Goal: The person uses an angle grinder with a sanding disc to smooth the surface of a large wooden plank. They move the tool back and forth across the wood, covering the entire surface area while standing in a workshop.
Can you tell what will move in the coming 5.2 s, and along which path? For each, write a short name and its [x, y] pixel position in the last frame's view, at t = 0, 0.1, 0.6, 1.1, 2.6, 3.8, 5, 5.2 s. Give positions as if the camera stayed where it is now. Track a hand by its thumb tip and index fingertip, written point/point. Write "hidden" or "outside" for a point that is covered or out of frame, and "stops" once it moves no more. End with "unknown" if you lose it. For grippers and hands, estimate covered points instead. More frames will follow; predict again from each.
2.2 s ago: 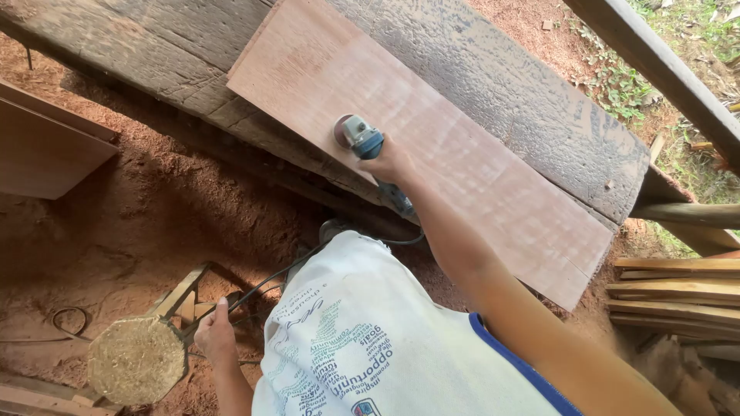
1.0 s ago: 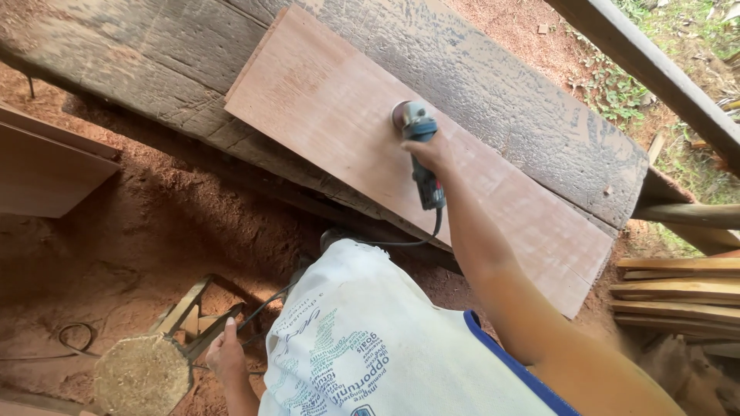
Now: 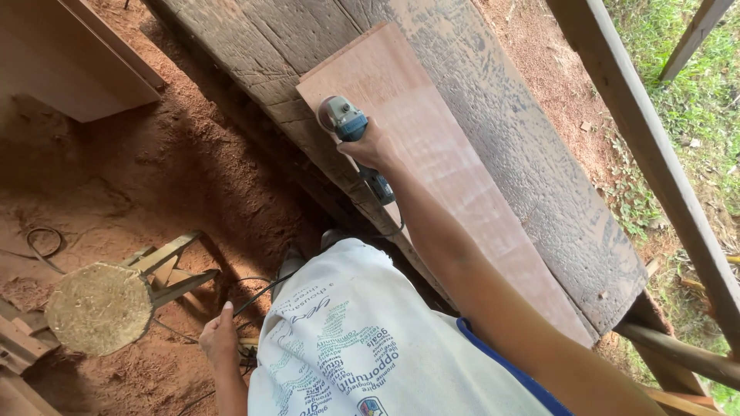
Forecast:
blue angle grinder: [353, 131] [347, 126] [393, 101] [423, 75] [429, 104] [374, 105] [426, 54] [442, 47]
black power cord: [271, 284] [271, 284] [380, 228] [378, 223] [394, 231] [363, 235] [381, 214] [383, 213]
left hand: [228, 303]/[231, 320] [227, 303]/[231, 318] [227, 298]/[231, 315] [222, 300]/[230, 319] [236, 304]/[237, 318] [246, 297]/[246, 310] [239, 285]/[239, 300] [241, 284]/[242, 300]
right hand: [341, 148]/[361, 126] [336, 145]/[355, 120] [379, 115]/[395, 98] [407, 87]/[419, 76] [414, 117]/[427, 103] [364, 123]/[377, 101] [408, 68]/[419, 62] [424, 59]/[434, 59]

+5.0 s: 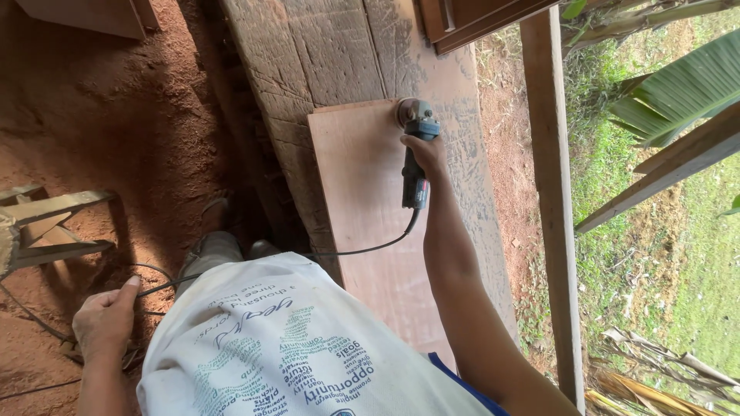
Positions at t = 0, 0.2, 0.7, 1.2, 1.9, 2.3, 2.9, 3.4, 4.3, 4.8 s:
blue angle grinder: [421, 134] [435, 135] [417, 157] [377, 161] [345, 155] [397, 151] [431, 152] [431, 187] [336, 196] [393, 187]
black power cord: [324, 254] [326, 254] [299, 241] [287, 247] [329, 270] [333, 263] [337, 261] [306, 251] [208, 267] [251, 270]
left hand: [135, 280]/[125, 296] [139, 280]/[129, 298] [139, 273]/[129, 290] [142, 281]/[133, 296] [127, 271]/[117, 285] [136, 262]/[123, 279] [136, 255]/[121, 272] [138, 240]/[123, 262] [137, 248]/[119, 262] [128, 245]/[113, 258]
right hand: [403, 139]/[412, 137] [418, 138]/[424, 140] [401, 158]/[409, 158] [361, 171]/[377, 160] [329, 169]/[351, 149] [380, 156]/[400, 148] [415, 154]/[430, 148] [414, 188]/[427, 183] [319, 206]/[343, 186] [376, 190]/[394, 184]

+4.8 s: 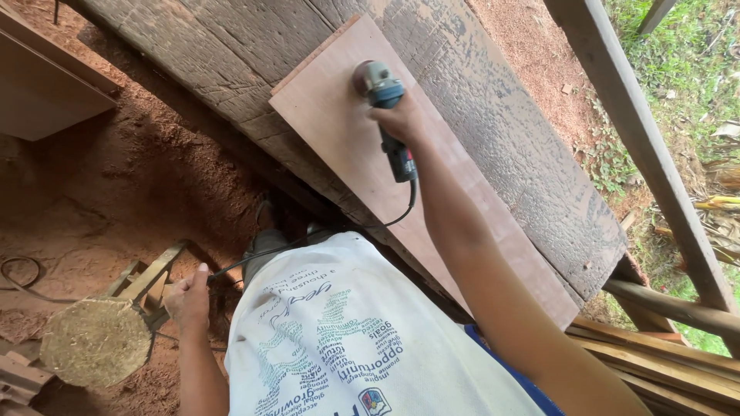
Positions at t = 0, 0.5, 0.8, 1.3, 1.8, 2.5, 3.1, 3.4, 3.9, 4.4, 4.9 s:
blue angle grinder: [387, 99] [346, 104] [326, 111] [405, 87] [361, 140] [404, 134] [397, 157] [360, 176] [367, 191] [370, 190] [336, 154]
black power cord: [306, 239] [258, 257] [238, 264] [302, 238] [232, 260] [241, 260] [235, 263] [247, 257] [246, 259] [244, 258] [239, 259]
left hand: [202, 265]/[201, 278] [204, 268]/[206, 288] [195, 271]/[199, 295] [187, 267]/[192, 287] [197, 255]/[194, 271] [189, 260]/[186, 276] [186, 262]/[180, 278] [189, 261]/[184, 278] [188, 260]/[183, 278] [190, 259]/[186, 284] [182, 263]/[177, 278]
right hand: [371, 113]/[389, 96] [335, 122]/[353, 97] [315, 128]/[332, 102] [386, 97]/[406, 86] [347, 154]/[368, 134] [388, 145]/[408, 131] [381, 166]/[404, 152] [347, 190]/[370, 163] [353, 204]/[375, 179] [355, 201]/[375, 179] [323, 170]/[344, 143]

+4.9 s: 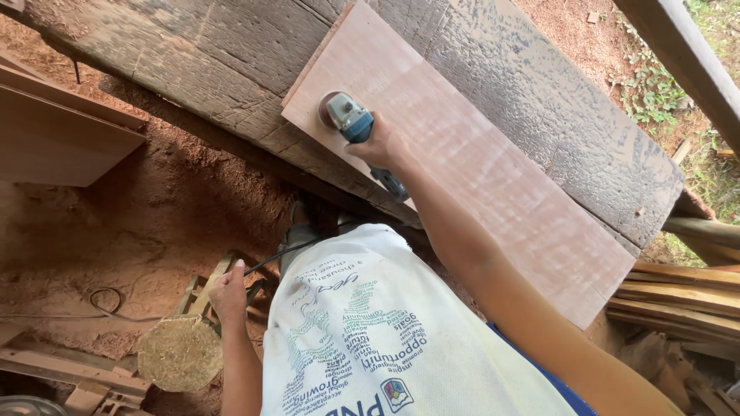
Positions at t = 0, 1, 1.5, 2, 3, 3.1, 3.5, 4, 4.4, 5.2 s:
blue angle grinder: [358, 129] [470, 236] [476, 269] [499, 260] [535, 363] [532, 355] [552, 324] [556, 308] [556, 308] [538, 313]
large pinkish wooden plank: [453, 165] [454, 152] [425, 168] [431, 198] stops
black power cord: [289, 248] [643, 379] stops
left hand: [240, 261]/[239, 274] [300, 111]/[271, 77] [291, 123]/[256, 90] [236, 157]/[217, 138] [362, 208]/[354, 183] [365, 214]/[358, 192] [411, 235]/[404, 216] [419, 259]/[407, 240] [459, 266]/[448, 247] [543, 314]/[527, 322]
right hand: [349, 149]/[364, 117] [451, 235]/[463, 231] [460, 265]/[475, 262] [486, 258]/[495, 254] [532, 361]/[528, 353] [527, 351]/[523, 345] [547, 320]/[551, 319] [554, 305]/[554, 303] [554, 308]/[555, 304] [534, 313]/[542, 305]

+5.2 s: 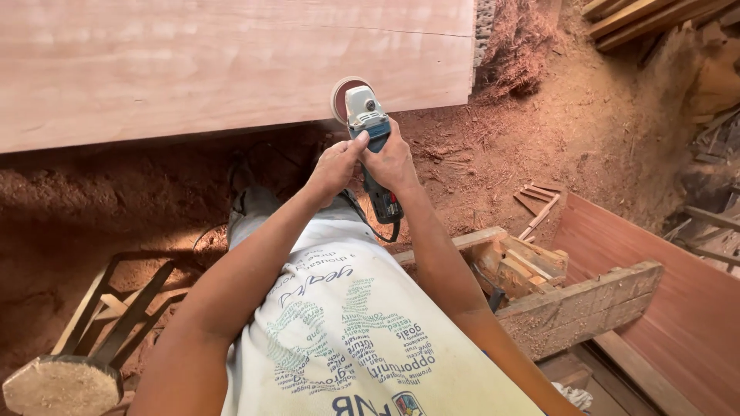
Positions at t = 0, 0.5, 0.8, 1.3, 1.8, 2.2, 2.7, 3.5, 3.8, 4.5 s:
blue angle grinder: [371, 135] [337, 144] [314, 142] [258, 137] [201, 139] [150, 146] [255, 119] [367, 116] [383, 114] [408, 114]
left hand: [364, 136]/[369, 154] [325, 142]/[340, 160] [302, 142]/[321, 159] [244, 140]/[273, 154] [184, 148]/[220, 149] [127, 156]/[171, 155] [237, 120]/[263, 130] [356, 115]/[367, 138] [374, 113]/[379, 141] [403, 107]/[400, 135]
right hand: [356, 142]/[381, 117] [321, 154]/[344, 128] [298, 154]/[322, 125] [244, 154]/[270, 117] [188, 160]/[213, 117] [134, 171]/[165, 121] [242, 135]/[271, 98] [355, 128]/[378, 98] [372, 125]/[393, 100] [395, 120]/[415, 104]

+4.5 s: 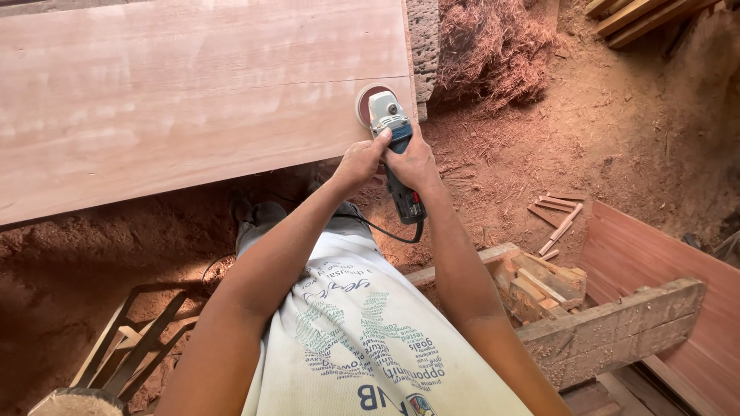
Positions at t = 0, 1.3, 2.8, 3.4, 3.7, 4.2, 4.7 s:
blue angle grinder: [394, 135] [438, 150] [277, 179] [229, 186] [171, 191] [122, 182] [222, 154]
left hand: [386, 130]/[390, 157] [440, 150]/[430, 175] [265, 185]/[289, 190] [220, 194]/[247, 198] [163, 201]/[195, 199] [102, 190]/[142, 186] [208, 158]/[237, 166]
right hand: [380, 143]/[403, 124] [432, 155]/[448, 138] [264, 195]/[286, 157] [214, 205]/[238, 165] [157, 216]/[178, 165] [108, 206]/[135, 155] [208, 171]/[233, 133]

